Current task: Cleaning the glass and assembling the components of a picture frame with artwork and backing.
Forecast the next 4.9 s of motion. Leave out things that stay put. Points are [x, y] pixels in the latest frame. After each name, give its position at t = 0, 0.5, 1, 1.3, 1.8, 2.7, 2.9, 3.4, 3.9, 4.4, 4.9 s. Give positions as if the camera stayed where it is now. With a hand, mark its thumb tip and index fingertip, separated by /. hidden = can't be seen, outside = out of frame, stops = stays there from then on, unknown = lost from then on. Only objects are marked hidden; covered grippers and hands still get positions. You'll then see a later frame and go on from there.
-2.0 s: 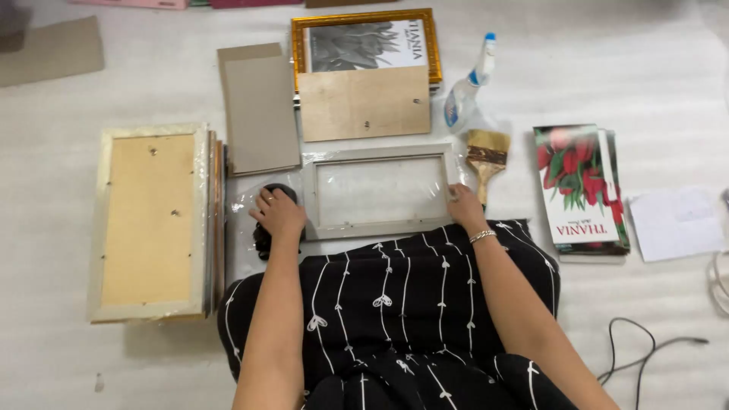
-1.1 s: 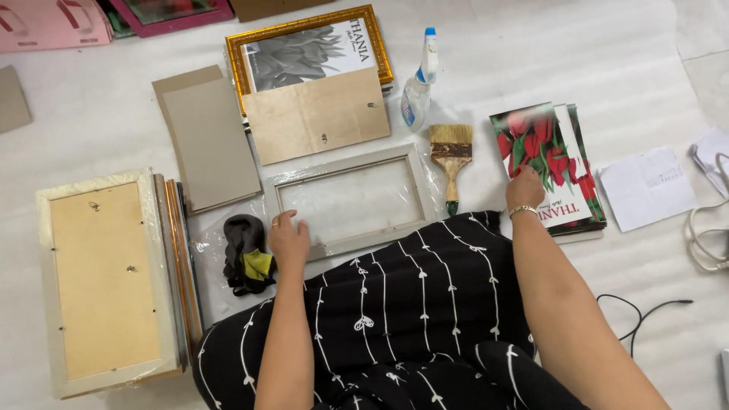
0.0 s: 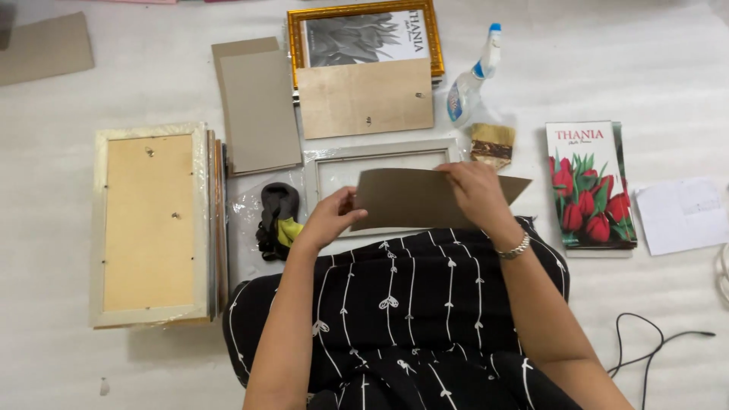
red tulip print card with grey back: [427, 199] [381, 192] [382, 188] [382, 189] [382, 187] [378, 181] stops
black and yellow cloth: [278, 221] [278, 221] [278, 221] [278, 221] [285, 216] [205, 178] [198, 176] [270, 213] [264, 216] stops
clear plastic sheet: [251, 216] [251, 216] [251, 216] [251, 216] [251, 216] [287, 205] [294, 201] [364, 189] [358, 193] [347, 184] [363, 182]
left hand: [366, 218]/[363, 195] [334, 205]/[318, 196] [341, 215]/[333, 186] [344, 219]/[337, 189] [299, 213]/[261, 192] [231, 192]/[199, 178] [226, 186]/[192, 177] [291, 205]/[271, 190] [332, 194]/[337, 183] [342, 204]/[345, 186] [351, 191]/[349, 182]
right hand: [450, 179]/[438, 171] [438, 199]/[442, 174] [424, 208]/[424, 185] [423, 205]/[425, 185] [416, 199]/[416, 180] [276, 242]/[276, 243] [307, 206]/[298, 181] [429, 210]/[430, 189] [393, 199]/[398, 198] [375, 169]/[362, 188] [378, 177]/[384, 171]

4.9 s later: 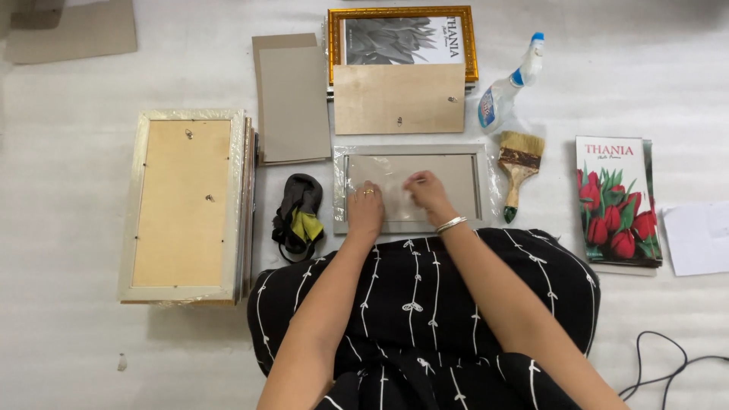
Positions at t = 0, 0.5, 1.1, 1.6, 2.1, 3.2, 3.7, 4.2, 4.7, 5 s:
clear plastic sheet: [390, 188] [411, 181] [409, 175] [407, 183] [405, 181] [405, 187] [404, 185] [402, 186] [406, 192] [406, 192]
left hand: [377, 196]/[376, 187] [380, 211]/[379, 187] [374, 217]/[363, 195] [376, 231]/[363, 205] [376, 231]/[369, 206] [379, 235]/[367, 209] [353, 210]/[344, 183] [360, 217]/[341, 191] [349, 213]/[345, 195] [345, 209]/[346, 194]
right hand: [404, 184]/[410, 178] [462, 191]/[465, 174] [464, 186]/[468, 184] [458, 187]/[465, 188] [463, 179]/[469, 176] [454, 194]/[453, 179] [454, 199]/[453, 184] [450, 174]/[456, 164] [455, 125]/[462, 121] [474, 117]/[470, 116]

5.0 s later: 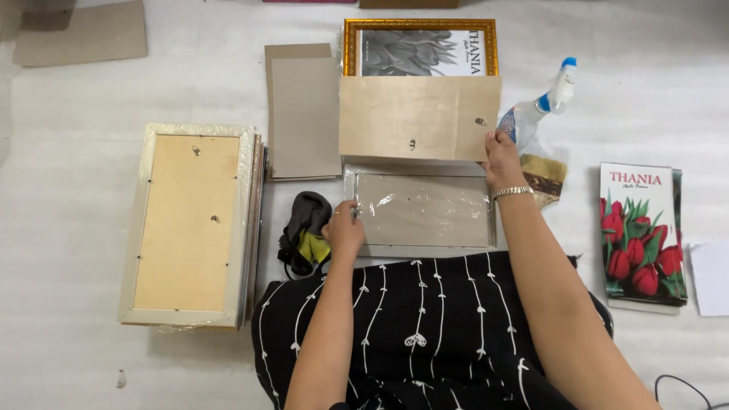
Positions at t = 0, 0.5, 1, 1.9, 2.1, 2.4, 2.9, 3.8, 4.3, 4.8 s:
wooden backing board: [419, 118] [394, 200] [385, 206] [397, 208] [403, 210] [411, 210] [416, 210] stops
left hand: [356, 224]/[358, 208] [317, 202]/[319, 202] [321, 214]/[315, 204] [344, 220]/[322, 195] [351, 221]/[329, 197] [361, 222]/[340, 199] [368, 224]/[345, 201] [370, 226]/[350, 201] [369, 246]/[348, 210] [368, 242]/[349, 209]
right hand: [494, 133]/[490, 130] [467, 212]/[461, 210] [468, 216]/[476, 198] [477, 217]/[475, 194] [472, 215]/[474, 196] [465, 223]/[474, 194] [472, 222]/[478, 193] stops

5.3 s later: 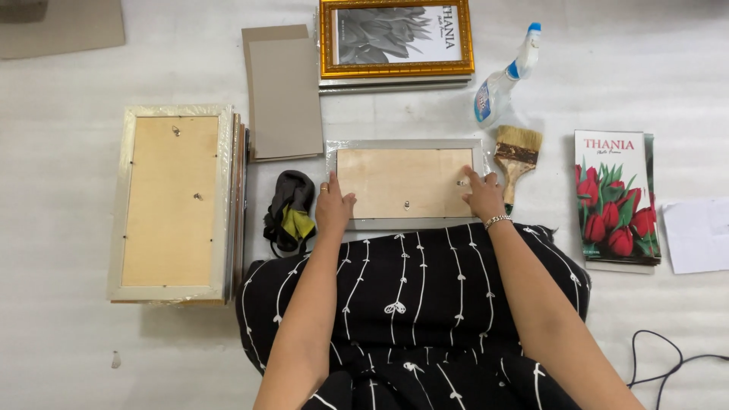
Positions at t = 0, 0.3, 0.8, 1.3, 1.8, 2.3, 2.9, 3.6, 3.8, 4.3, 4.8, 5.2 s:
wide paintbrush: [515, 161] [515, 161] [515, 161] [515, 161] [515, 161] [516, 159] [533, 166] [497, 194] [480, 165] [475, 166] [489, 191] [395, 200]
left hand: [353, 196]/[332, 174] [352, 204]/[337, 178] [393, 210]/[386, 162] [399, 214]/[398, 168] [346, 200]/[320, 190] [341, 203]/[320, 197] [337, 200]/[321, 190] [345, 195]/[309, 181] [343, 197]/[308, 180] [343, 196]/[309, 179] [336, 193]/[309, 180] [330, 192]/[309, 182]
right hand: [462, 195]/[468, 168] [463, 197]/[468, 169] [463, 198]/[468, 171] [465, 197]/[470, 171] [466, 190]/[477, 172] [488, 186]/[498, 175] [551, 154]/[572, 146] [487, 187]/[480, 183] [470, 159]/[467, 152] [464, 168]/[461, 161] [484, 204]/[480, 190] [395, 211]/[389, 197]

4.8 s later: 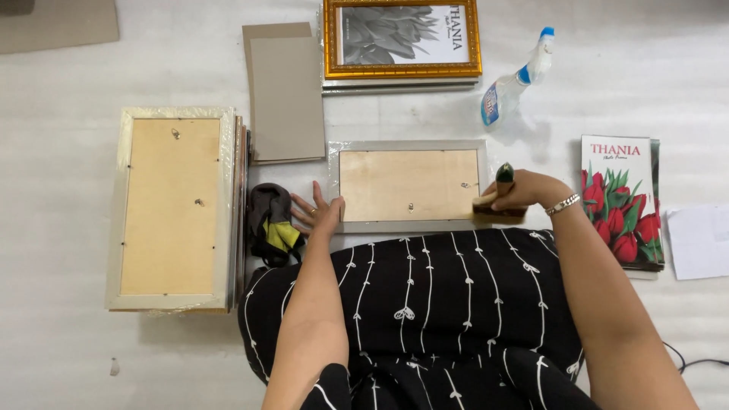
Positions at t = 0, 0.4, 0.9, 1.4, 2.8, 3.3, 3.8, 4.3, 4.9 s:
wide paintbrush: [500, 199] [405, 208] [364, 210] [496, 202] [353, 133] [431, 152] [467, 199] [425, 209] [393, 206]
left hand: [341, 196]/[312, 182] [334, 195]/[312, 184] [319, 188]/[311, 181] [326, 188]/[314, 181] [350, 199]/[316, 184] [352, 203]/[314, 185] [351, 204]/[314, 185] [350, 202]/[315, 185] [341, 199]/[316, 188]
right hand: [493, 212]/[489, 196] [403, 218]/[396, 202] [368, 221]/[359, 203] [493, 212]/[487, 196] [344, 138]/[347, 116] [434, 163]/[430, 144] [463, 210]/[456, 194] [430, 222]/[416, 206] [394, 213]/[386, 198]

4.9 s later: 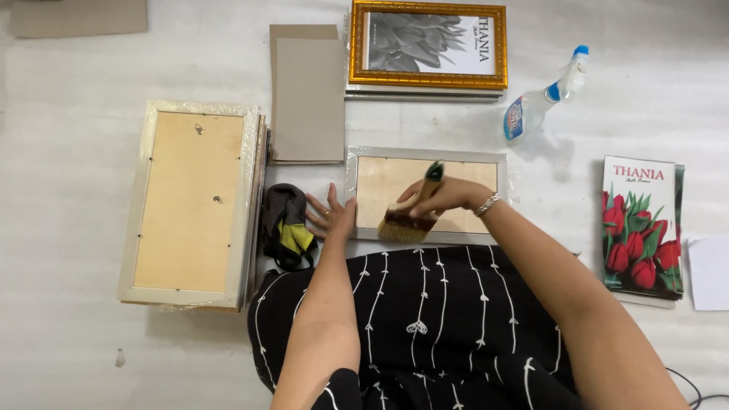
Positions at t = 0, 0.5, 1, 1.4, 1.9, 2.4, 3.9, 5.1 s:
wide paintbrush: [411, 210] [389, 204] [384, 183] [385, 136] [465, 163] [411, 180] [523, 218] [518, 171]
left hand: [354, 198]/[330, 185] [345, 193]/[330, 184] [343, 193]/[331, 184] [342, 193]/[331, 184] [343, 192]/[330, 185] [343, 191]/[331, 184] [341, 190]/[332, 182] [373, 204]/[335, 184]
right hand: [409, 216]/[401, 201] [385, 209]/[378, 193] [376, 186]/[378, 168] [376, 140]/[381, 122] [462, 158]/[468, 144] [402, 176]/[409, 158] [509, 217]/[515, 205] [512, 170]/[514, 158]

